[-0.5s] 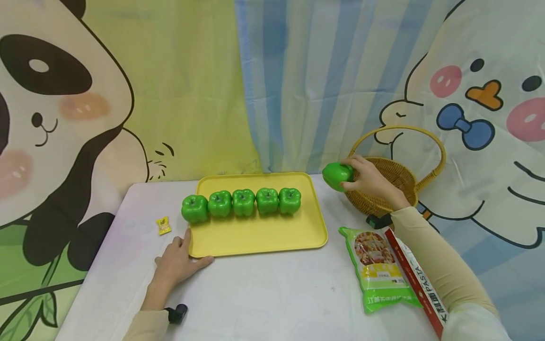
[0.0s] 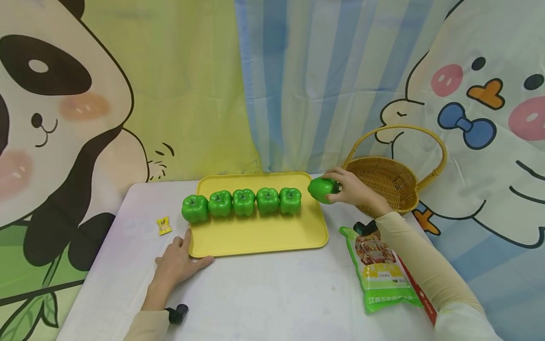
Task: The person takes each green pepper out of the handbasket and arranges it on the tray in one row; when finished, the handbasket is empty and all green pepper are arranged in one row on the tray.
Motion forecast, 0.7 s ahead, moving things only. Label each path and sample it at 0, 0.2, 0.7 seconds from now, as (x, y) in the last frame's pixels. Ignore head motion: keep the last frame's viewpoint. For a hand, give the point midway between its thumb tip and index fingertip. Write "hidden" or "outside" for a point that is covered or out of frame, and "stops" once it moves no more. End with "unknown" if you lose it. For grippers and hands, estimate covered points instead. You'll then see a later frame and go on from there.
green bell pepper: (323, 189) (322, 196) (315, 203)
right hand: (322, 188) (318, 193) (309, 201)

